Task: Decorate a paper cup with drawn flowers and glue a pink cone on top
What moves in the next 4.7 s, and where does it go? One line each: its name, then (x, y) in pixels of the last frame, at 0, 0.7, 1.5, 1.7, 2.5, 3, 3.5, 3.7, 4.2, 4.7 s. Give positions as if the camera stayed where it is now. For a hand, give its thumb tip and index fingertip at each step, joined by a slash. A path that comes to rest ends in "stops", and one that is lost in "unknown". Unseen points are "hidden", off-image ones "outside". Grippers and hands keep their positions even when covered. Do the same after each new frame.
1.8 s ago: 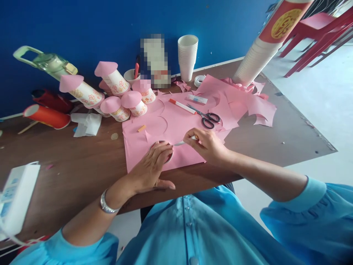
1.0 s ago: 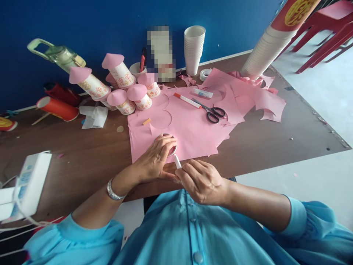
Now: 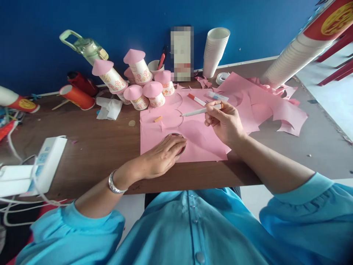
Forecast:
white marker with orange end: (202, 110) (214, 104) (150, 172) (146, 163) (152, 154) (155, 160) (171, 190) (180, 186) (184, 183) (188, 179)
left hand: (178, 156)/(191, 146) (169, 148)/(184, 142) (171, 150)/(186, 144) (175, 147)/(185, 146) (171, 139)/(185, 146) (162, 138)/(185, 144) (170, 154)/(185, 146) (168, 155)/(184, 144) (166, 150)/(184, 137) (170, 151)/(184, 138)
right hand: (207, 107)/(209, 110) (223, 98)/(228, 103) (150, 185)/(153, 189) (143, 174)/(148, 181) (151, 162)/(154, 168) (155, 171)/(155, 175) (174, 203)/(169, 202) (184, 196)/(178, 195) (186, 193)/(184, 192) (190, 190)/(189, 191)

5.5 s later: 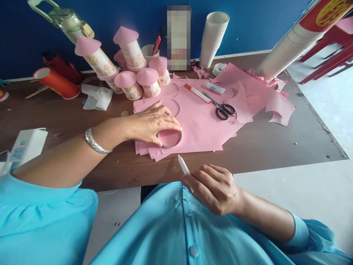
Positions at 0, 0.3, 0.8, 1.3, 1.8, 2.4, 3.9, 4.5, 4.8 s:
white marker with orange end: (185, 169) (186, 169) (186, 172) (186, 170) (171, 173) (139, 195) (236, 149) (186, 166) (168, 168)
right hand: (187, 180)/(186, 181) (187, 181)/(186, 181) (194, 180)/(187, 180) (191, 174)/(182, 178) (174, 179)/(166, 181) (141, 211)/(139, 209) (232, 150)/(231, 150) (190, 169)/(181, 169) (174, 175)/(163, 172)

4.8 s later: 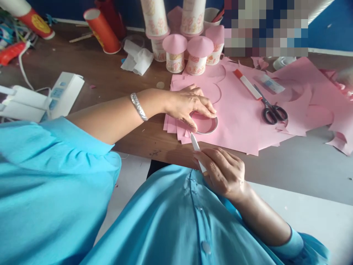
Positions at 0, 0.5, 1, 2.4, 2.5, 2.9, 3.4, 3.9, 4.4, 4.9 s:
white marker with orange end: (198, 152) (189, 142) (198, 148) (253, 153) (254, 141) (268, 120) (279, 129) (280, 130) (264, 87) (198, 97)
left hand: (198, 130)/(214, 119) (202, 131)/(213, 120) (200, 129)/(213, 120) (194, 133)/(215, 118) (193, 133)/(215, 119) (192, 132)/(214, 123) (191, 133)/(216, 119) (193, 133)/(221, 109) (236, 170)/(239, 124) (229, 175)/(226, 121)
right hand: (203, 161)/(193, 154) (193, 148)/(185, 143) (203, 154)/(195, 150) (247, 153)/(246, 149) (251, 142)/(249, 139) (267, 119)/(266, 115) (280, 126)/(279, 123) (283, 127)/(278, 126) (264, 82)/(263, 84) (188, 95)/(200, 101)

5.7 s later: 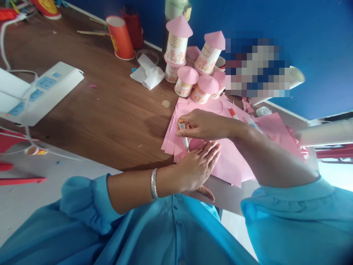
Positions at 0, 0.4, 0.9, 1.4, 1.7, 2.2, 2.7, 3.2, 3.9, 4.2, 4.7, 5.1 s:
white marker with orange end: (184, 135) (190, 122) (213, 108) (254, 116) (249, 122) (252, 121) (262, 121) (249, 118) (245, 122) (245, 123) (238, 120) (240, 115)
orange marker cap: (194, 116) (194, 116) (194, 116) (194, 116) (194, 116) (197, 112) (201, 109) (204, 106) (213, 114) (218, 115) (219, 110) (227, 106)
left hand: (218, 200)/(219, 151) (220, 200)/(219, 151) (219, 200)/(219, 152) (216, 187)/(224, 154) (218, 175)/(224, 156) (205, 124)/(206, 112) (207, 112)/(199, 109) (210, 113)/(204, 108) (217, 118)/(212, 116) (221, 118)/(214, 117) (213, 129)/(211, 121) (187, 151)/(203, 136)
right hand: (177, 132)/(192, 133) (182, 121)/(196, 122) (208, 100)/(214, 104) (252, 121)/(244, 121) (249, 122)/(234, 124) (252, 122)/(236, 124) (261, 120)/(242, 122) (255, 118)/(239, 123) (255, 119)/(236, 128) (257, 118)/(233, 127) (235, 123)/(229, 117) (238, 121)/(231, 120)

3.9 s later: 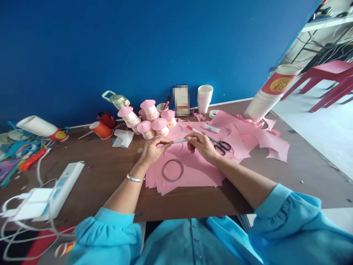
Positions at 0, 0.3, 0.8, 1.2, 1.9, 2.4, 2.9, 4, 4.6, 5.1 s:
white marker with orange end: (181, 141) (181, 142) (192, 135) (192, 130) (193, 131) (193, 131) (193, 131) (192, 140) (197, 129) (198, 129)
orange marker cap: (170, 142) (170, 142) (180, 133) (185, 127) (187, 127) (187, 127) (187, 127) (182, 135) (187, 129) (189, 129)
thin tape ring: (173, 170) (173, 170) (173, 170) (173, 169) (137, 154) stops
pink paper sheet with round cutouts: (190, 160) (190, 160) (190, 160) (190, 160) (190, 160) (187, 162) (191, 159) (188, 167) (179, 170) (200, 175)
black-handled scissors: (218, 145) (218, 145) (218, 145) (218, 145) (218, 145) (218, 145) (218, 145) (221, 139) (214, 137) (215, 132)
white marker with red cap: (195, 131) (195, 131) (195, 131) (195, 131) (195, 131) (195, 131) (195, 131) (195, 139) (199, 127) (197, 127)
left hand: (173, 144)/(171, 143) (173, 143)/(171, 144) (175, 152)/(173, 147) (170, 178)/(177, 159) (141, 159)/(138, 146) (170, 161)/(167, 148) (171, 153)/(165, 153) (162, 158)/(161, 153) (157, 172)/(153, 172) (174, 173)/(178, 170)
right hand: (186, 135)/(189, 143) (187, 134)/(188, 143) (196, 136)/(190, 133) (197, 133)/(195, 134) (194, 138)/(193, 141) (198, 135)/(196, 137) (218, 131)/(215, 130) (226, 141)/(222, 140) (219, 140)/(214, 141) (216, 138)/(212, 132)

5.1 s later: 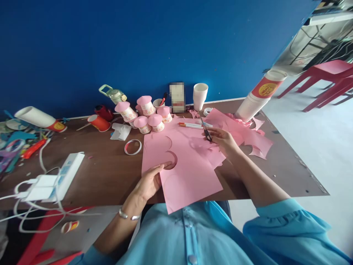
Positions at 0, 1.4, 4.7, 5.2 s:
pink paper sheet with round cutouts: (188, 168) (177, 131) hidden (146, 130)
black-handled scissors: (206, 130) (204, 165) (179, 135) (178, 136)
left hand: (166, 166)/(171, 162) (165, 130)/(171, 131) unknown
right hand: (206, 136)/(203, 129) (210, 176)/(204, 163) (185, 151)/(179, 143) (186, 150)/(180, 145)

